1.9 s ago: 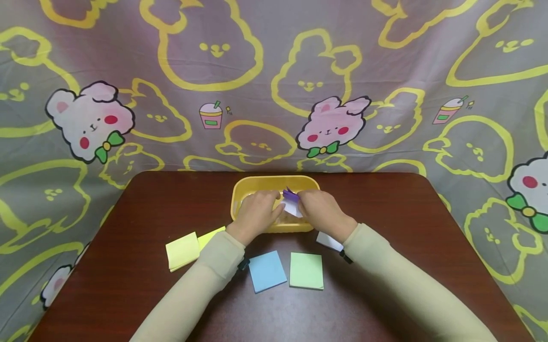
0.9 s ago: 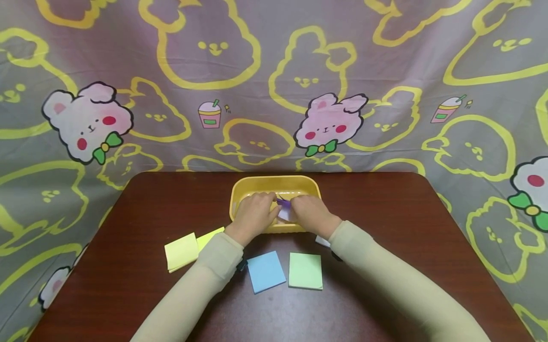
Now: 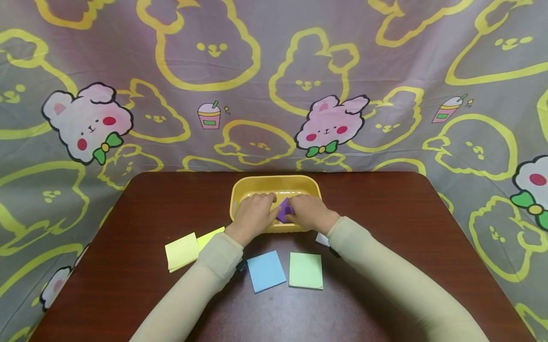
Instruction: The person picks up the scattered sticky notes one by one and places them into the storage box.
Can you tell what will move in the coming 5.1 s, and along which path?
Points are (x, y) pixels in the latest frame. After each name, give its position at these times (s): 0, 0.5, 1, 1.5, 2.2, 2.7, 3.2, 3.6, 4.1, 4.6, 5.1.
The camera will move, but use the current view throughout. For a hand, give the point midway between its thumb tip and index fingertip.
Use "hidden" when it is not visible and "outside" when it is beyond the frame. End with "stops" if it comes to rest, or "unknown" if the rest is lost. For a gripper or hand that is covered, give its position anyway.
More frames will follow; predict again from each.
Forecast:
left hand: (277, 205) (276, 205) (274, 206) (269, 207) (255, 211) (241, 214) (227, 213) (217, 217) (203, 223) (196, 237) (195, 243)
right hand: (288, 216) (285, 210) (285, 209) (284, 213) (277, 229) (270, 243) (261, 251) (254, 255) (250, 256) stops

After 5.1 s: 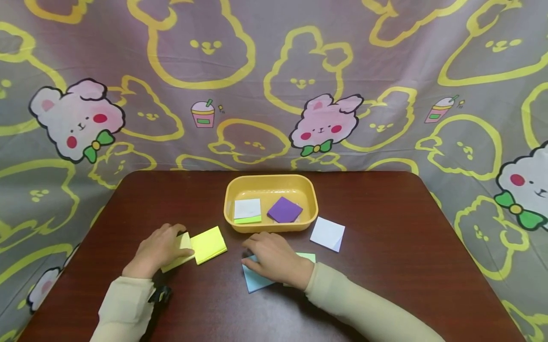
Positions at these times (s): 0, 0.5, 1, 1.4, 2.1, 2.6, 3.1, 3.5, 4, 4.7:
pale yellow sticky note pad: (176, 251) (176, 253) (174, 251) (173, 244) (176, 235) (183, 230) (191, 222) (202, 214) (214, 205) (229, 198)
left hand: (189, 243) (186, 246) (176, 237) (175, 229) (178, 218) (185, 213) (194, 207) (203, 198) (216, 190) (233, 184)
right hand: (242, 255) (240, 256) (235, 253) (232, 251) (227, 250) (227, 247) (226, 239) (232, 228) (240, 217) (253, 207)

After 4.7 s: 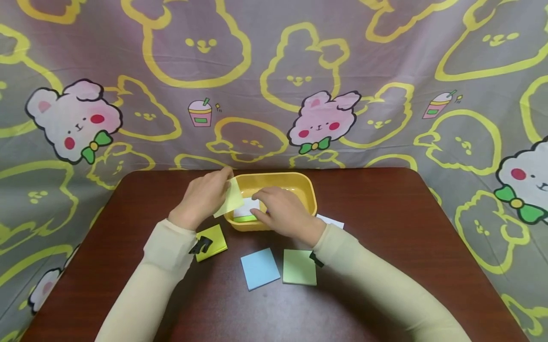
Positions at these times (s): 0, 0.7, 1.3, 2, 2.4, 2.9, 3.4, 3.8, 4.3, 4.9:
pale yellow sticky note pad: (226, 197) (240, 198) (247, 209) stops
left hand: (230, 183) (244, 183) (247, 198) (254, 200) (255, 199) (255, 200) (256, 199) (259, 198) (265, 200) (278, 202)
right hand: (251, 206) (258, 205) (262, 212) (262, 211) (261, 210) (263, 210) (267, 208) (271, 207) (280, 205) (292, 197)

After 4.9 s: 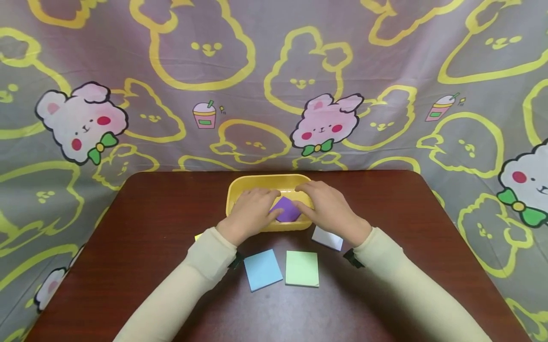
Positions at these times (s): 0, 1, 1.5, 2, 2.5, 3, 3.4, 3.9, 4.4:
pale lavender sticky note pad: (328, 236) (328, 236) (328, 236) (328, 236) (327, 232) (328, 232) (329, 230) (332, 226) (335, 222)
left hand: (281, 203) (305, 219) (313, 227) (317, 234) (316, 235) (315, 235) (315, 235) (319, 236) (320, 235)
right hand: (295, 199) (324, 210) (327, 219) (328, 226) (326, 229) (327, 228) (328, 220) (330, 217) (335, 213)

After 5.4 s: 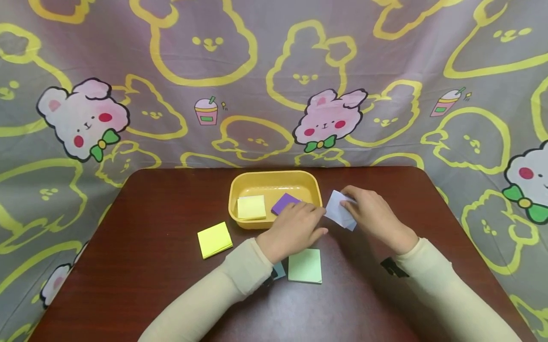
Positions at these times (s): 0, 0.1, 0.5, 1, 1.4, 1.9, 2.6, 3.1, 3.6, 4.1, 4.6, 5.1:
pale lavender sticky note pad: (342, 210) (342, 209) (342, 207) (340, 203) (338, 200) (335, 198) (328, 199) (323, 197) (316, 196) (311, 196) (303, 194) (294, 199)
left hand: (326, 222) (325, 219) (325, 215) (323, 210) (320, 207) (315, 204) (305, 203) (300, 202) (294, 201) (288, 200) (282, 200) (277, 201)
right hand: (341, 200) (342, 200) (341, 199) (339, 195) (337, 192) (334, 189) (326, 190) (321, 188) (314, 187) (309, 186) (301, 185) (291, 190)

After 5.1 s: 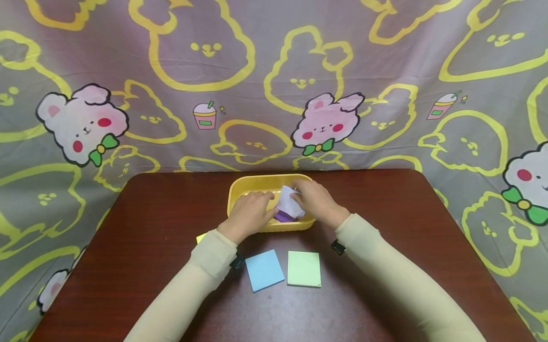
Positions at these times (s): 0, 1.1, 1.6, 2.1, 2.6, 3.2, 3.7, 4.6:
right hand: (290, 193) (283, 196) (280, 195) (279, 196) (279, 197) (279, 199) (279, 202) (278, 206)

